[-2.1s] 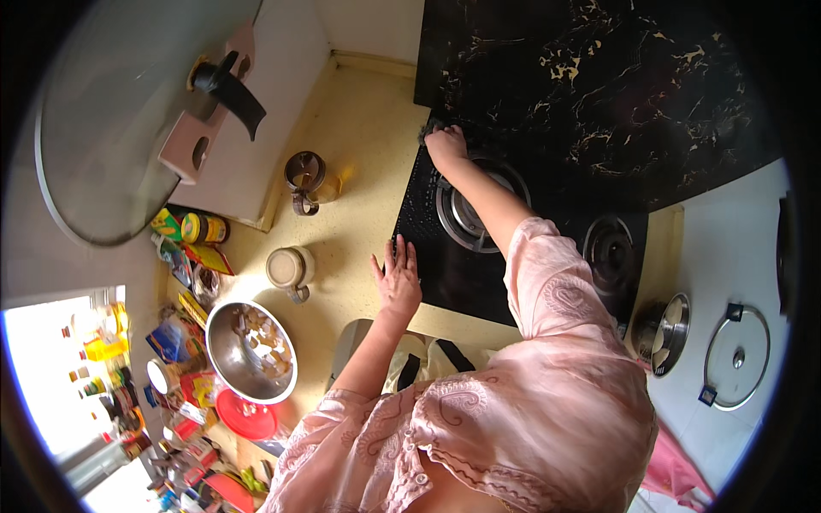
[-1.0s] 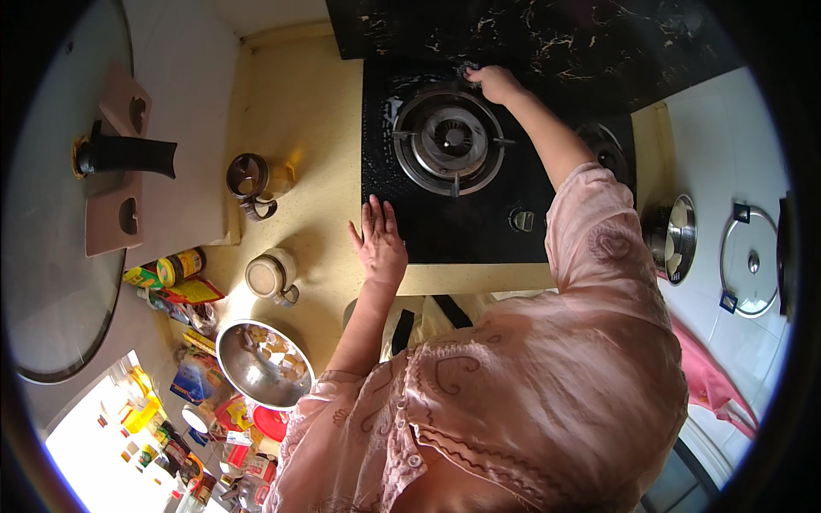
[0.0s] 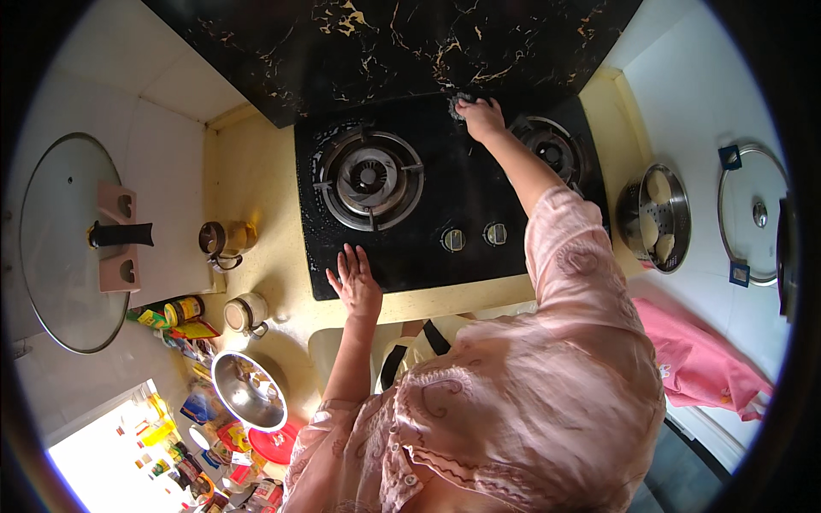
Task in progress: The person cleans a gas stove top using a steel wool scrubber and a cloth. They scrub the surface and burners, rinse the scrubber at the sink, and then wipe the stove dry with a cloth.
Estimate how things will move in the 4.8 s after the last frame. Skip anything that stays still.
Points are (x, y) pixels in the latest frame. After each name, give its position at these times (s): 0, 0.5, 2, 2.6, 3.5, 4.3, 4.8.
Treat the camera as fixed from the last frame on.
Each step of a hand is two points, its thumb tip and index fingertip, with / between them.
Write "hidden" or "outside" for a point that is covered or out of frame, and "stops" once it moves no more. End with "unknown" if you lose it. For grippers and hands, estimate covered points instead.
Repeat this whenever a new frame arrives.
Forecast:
steel wool scrubber: (459, 106) (430, 101) (443, 115) (418, 132) (411, 130) (438, 185) (480, 186)
right hand: (464, 113)/(455, 110) (433, 110)/(428, 104) (450, 123)/(440, 118) (426, 144)/(420, 140) (419, 140)/(410, 135) (449, 195)/(437, 189) (490, 197)/(478, 191)

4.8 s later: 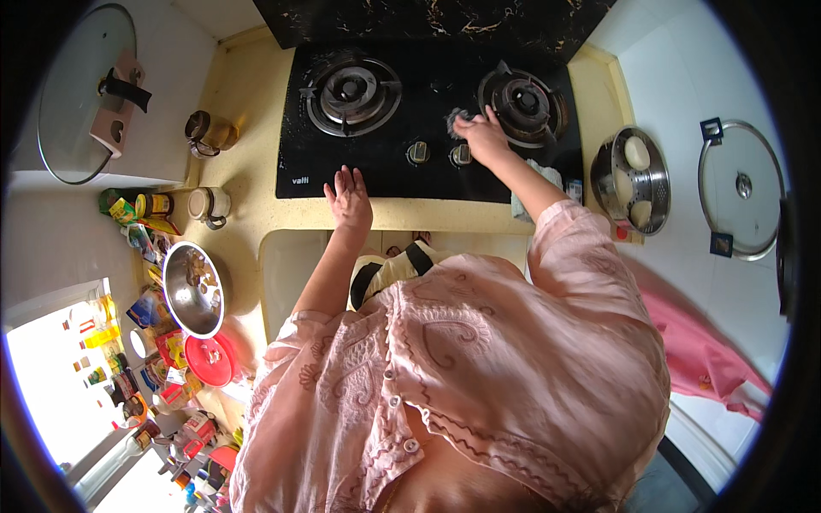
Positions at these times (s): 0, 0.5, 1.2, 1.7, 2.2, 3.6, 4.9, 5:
steel wool scrubber: (458, 123) (486, 148) (485, 174) (372, 178) (342, 179) (309, 171) (337, 172) (330, 169)
right hand: (466, 133)/(456, 128) (490, 162)/(483, 152) (495, 188)/(483, 178) (384, 187)/(374, 180) (358, 190)/(346, 185) (322, 176)/(313, 174) (353, 177)/(338, 174) (346, 176)/(334, 173)

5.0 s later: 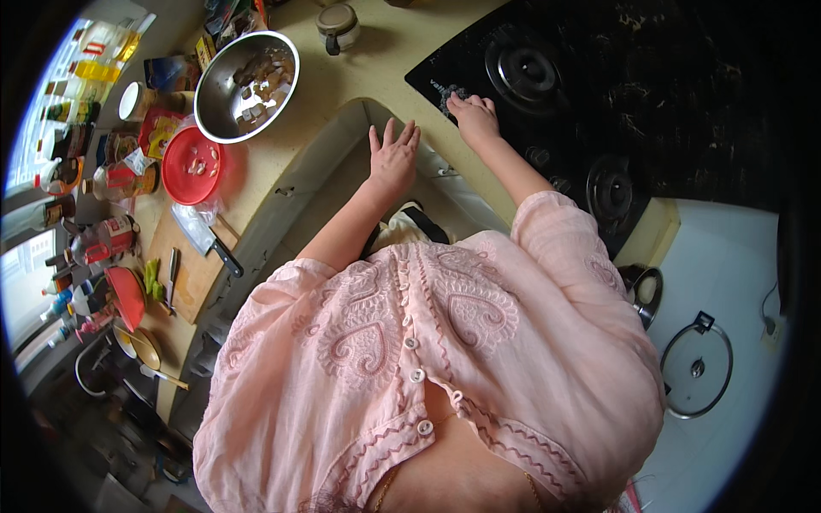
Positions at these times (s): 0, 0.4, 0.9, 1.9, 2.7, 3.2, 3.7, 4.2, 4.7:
steel wool scrubber: (453, 100) (458, 123) (425, 129) (489, 136) (472, 107) (479, 111) (491, 150) (493, 152) (477, 126)
left hand: (405, 156)/(414, 127) (407, 156)/(416, 129) (388, 159)/(393, 129) (422, 153)/(432, 126) (434, 139)/(445, 113) (423, 124)/(434, 99) (409, 118)/(427, 95) stops
right hand: (460, 116)/(451, 105) (468, 139)/(456, 123) (432, 140)/(420, 128) (500, 154)/(489, 136) (475, 124)/(470, 110) (479, 127)/(475, 112) (493, 169)/(487, 150) (491, 170)/(487, 152) (473, 142)/(472, 126)

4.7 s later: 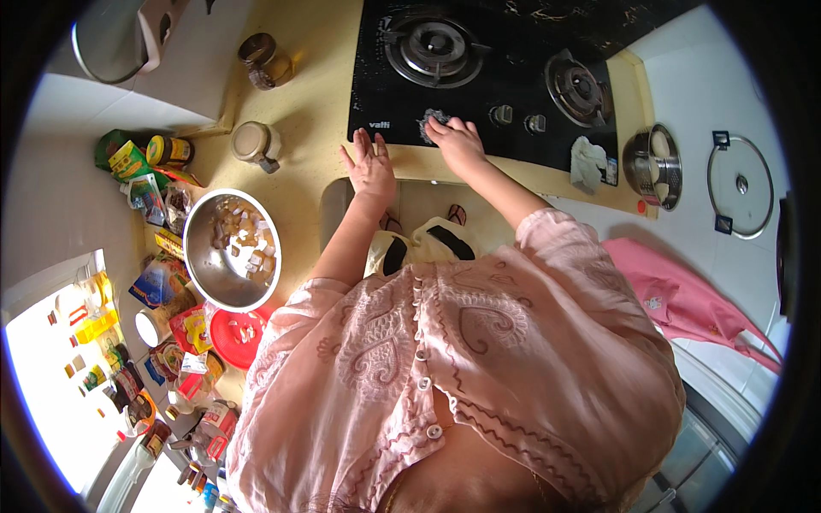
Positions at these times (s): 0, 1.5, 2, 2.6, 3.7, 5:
steel wool scrubber: (434, 124) (551, 125) (545, 121) (538, 113) (554, 125) (541, 132)
left hand: (379, 164)/(377, 135) (453, 165)/(455, 135) (450, 163)/(453, 134) (450, 166)/(454, 135) (450, 168)/(455, 136) (458, 171)/(461, 142)
right hand: (441, 142)/(429, 128) (548, 131)/(546, 128) (545, 130)/(542, 125) (542, 121)/(536, 114) (558, 135)/(552, 122) (547, 145)/(538, 131)

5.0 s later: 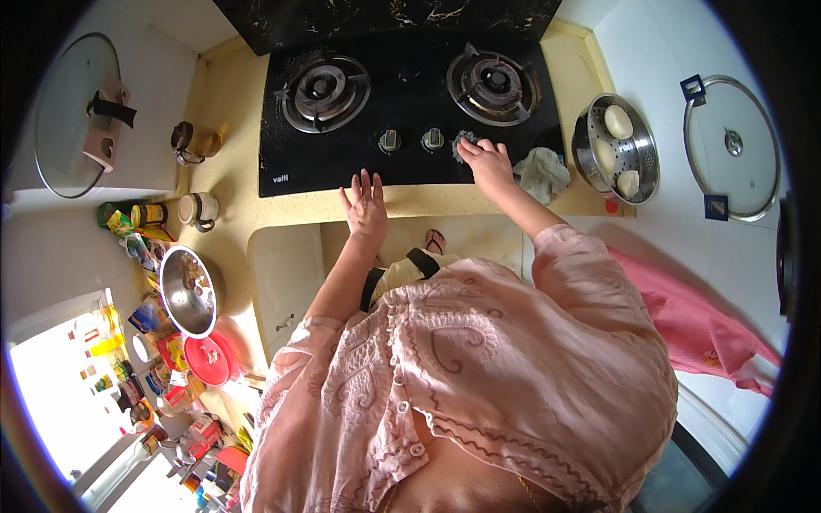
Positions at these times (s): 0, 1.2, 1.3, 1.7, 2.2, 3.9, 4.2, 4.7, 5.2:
steel wool scrubber: (464, 145) (468, 162) (464, 164) (399, 215) (332, 325) outside (297, 511) (293, 500) (298, 494)
metal faucet handle: hidden hidden hidden hidden hidden outside outside (258, 503) (259, 502)
left hand: (374, 206)/(374, 176) (387, 208)/(383, 183) (395, 208)/(389, 188) (387, 223)/(385, 214) (326, 332)/(326, 332) outside (298, 512)/(296, 510) (292, 502)/(291, 499) (298, 495)/(296, 492)
right hand: (473, 158)/(462, 145) (481, 169)/(471, 152) (478, 169)/(466, 153) (416, 216)/(399, 205) (343, 326)/(331, 319) outside/(305, 508) (261, 504)/(256, 500) (260, 492)/(260, 490) (293, 495)/(289, 489)

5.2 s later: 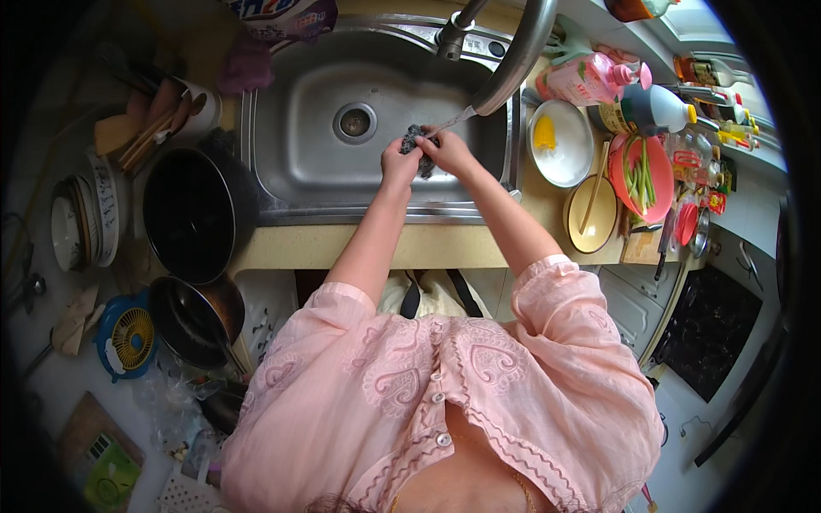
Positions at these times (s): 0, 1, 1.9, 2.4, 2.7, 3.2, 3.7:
steel wool scrubber: (419, 147) (423, 164) (421, 167) (426, 157) (435, 144) (427, 145) (429, 136)
right hand: (421, 136)/(429, 124) (423, 142)/(421, 140) (425, 144)/(417, 141) (430, 144)/(429, 138) (456, 86)/(456, 78) (459, 44)/(469, 49) (442, 140)/(450, 135)

